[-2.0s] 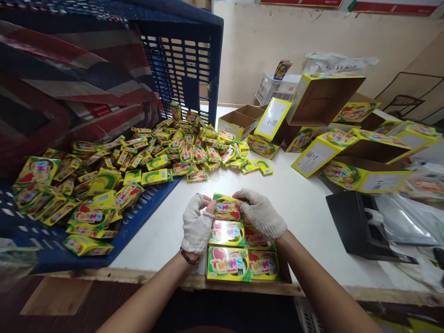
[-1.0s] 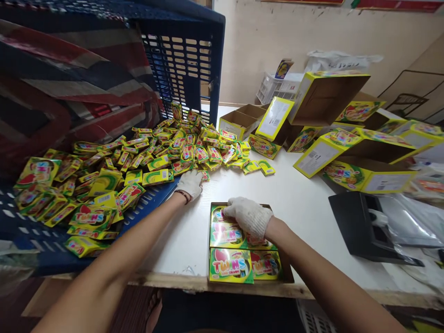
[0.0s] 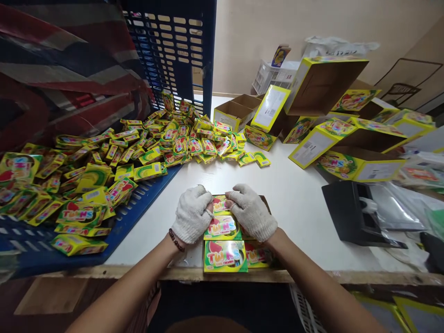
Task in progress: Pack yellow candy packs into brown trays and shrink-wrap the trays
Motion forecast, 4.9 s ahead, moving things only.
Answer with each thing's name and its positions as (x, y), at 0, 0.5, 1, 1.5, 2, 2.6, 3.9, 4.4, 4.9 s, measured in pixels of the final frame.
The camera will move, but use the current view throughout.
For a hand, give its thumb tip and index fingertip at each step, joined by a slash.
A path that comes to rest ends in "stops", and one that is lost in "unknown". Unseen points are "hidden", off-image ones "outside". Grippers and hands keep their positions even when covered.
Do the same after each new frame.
yellow candy pack: (246, 159) (246, 159) (245, 162) (277, 187) (282, 230) (259, 252) (259, 256) stops
yellow candy pack: hidden hidden hidden (262, 174) (270, 182) (270, 182) hidden hidden hidden
left hand: (213, 202)/(213, 206) (232, 214)/(230, 196) (241, 233)/(237, 202) (246, 277)/(248, 262) (249, 272)/(246, 266) (253, 264)/(246, 272) unknown
right hand: (227, 202)/(223, 197) (231, 207)/(225, 196) (239, 167)/(243, 151) (276, 190)/(277, 179) (283, 220)/(268, 215) (252, 243)/(248, 237) (259, 245)/(247, 231) (267, 198)/(259, 192) (237, 220)/(243, 193)

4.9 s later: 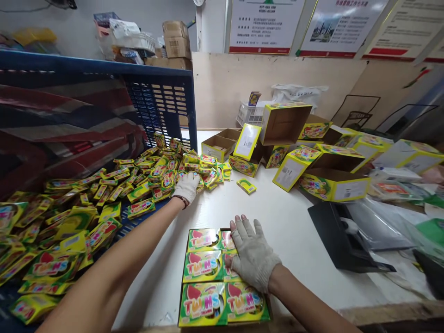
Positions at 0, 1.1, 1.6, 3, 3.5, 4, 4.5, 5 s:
yellow candy pack: hidden (193, 187) (215, 199) (247, 296) stops
yellow candy pack: hidden hidden hidden (238, 226) (248, 215) (231, 241) hidden hidden
left hand: (195, 187)/(199, 180) (187, 191)/(191, 183) (204, 200)/(210, 195) (235, 220)/(233, 218) (221, 210)/(219, 215) (216, 231)/(215, 228) (246, 249)/(251, 233) (244, 253)/(249, 232)
right hand: (224, 256)/(230, 224) (243, 274)/(241, 280) (256, 254)/(254, 237) (247, 213)/(244, 210) (246, 205)/(237, 198) (225, 232)/(219, 223) (285, 205)/(285, 197) (368, 216)/(374, 214)

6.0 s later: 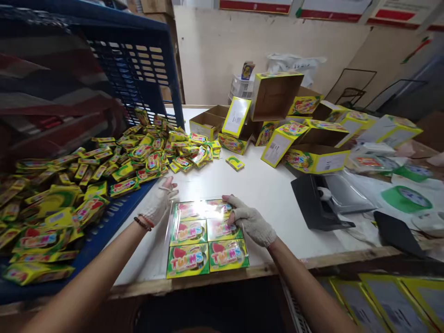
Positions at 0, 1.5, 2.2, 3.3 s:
left hand: (173, 177)/(176, 177) (236, 223)/(241, 209) (241, 226)/(235, 217) (243, 218)/(239, 215)
right hand: (230, 217)/(230, 222) (250, 258)/(252, 244) (352, 211)/(344, 216) (331, 226)/(339, 235)

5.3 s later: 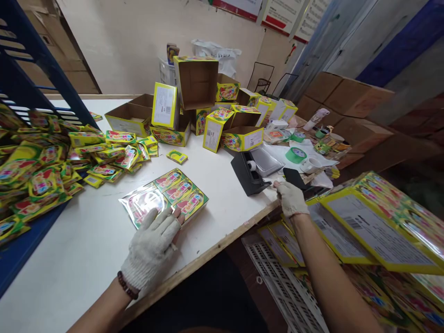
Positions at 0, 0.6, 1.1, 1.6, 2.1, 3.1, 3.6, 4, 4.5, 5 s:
strip of clear tape: (271, 186) (256, 202) (177, 236) (176, 240) hidden hidden hidden hidden hidden hidden
strip of clear tape: hidden hidden hidden hidden hidden (261, 180) (268, 191) (254, 198) (180, 240) hidden
left hand: (170, 231)/(184, 220) (154, 248)/(169, 241) (152, 252)/(164, 245) (176, 249)/(173, 238) (151, 213)/(148, 208) unknown
right hand: (271, 183)/(272, 189) (252, 200)/(257, 205) (174, 231)/(185, 242) (178, 234)/(182, 242) (187, 211)/(190, 227) (265, 173)/(262, 182) (271, 188)/(272, 193) (256, 194)/(262, 198) (185, 233)/(188, 240) (198, 237)/(199, 245)

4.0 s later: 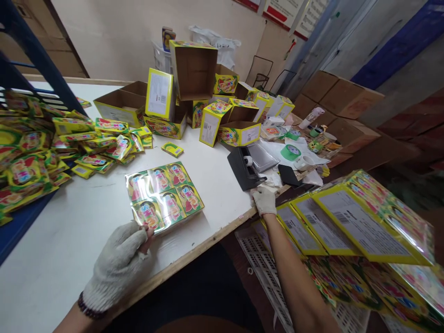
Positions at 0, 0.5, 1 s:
strip of clear tape: (251, 192) (177, 231) hidden
left hand: (151, 234)/(155, 236) (163, 243)/(176, 223) (164, 239)/(170, 244)
right hand: (253, 188)/(258, 192) (181, 225)/(185, 232) (195, 229)/(196, 236)

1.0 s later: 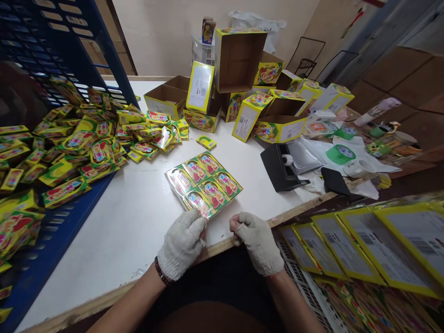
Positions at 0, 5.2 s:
left hand: (200, 225)/(205, 230) (150, 204)/(153, 193)
right hand: (229, 221)/(229, 228) (155, 111)/(158, 115)

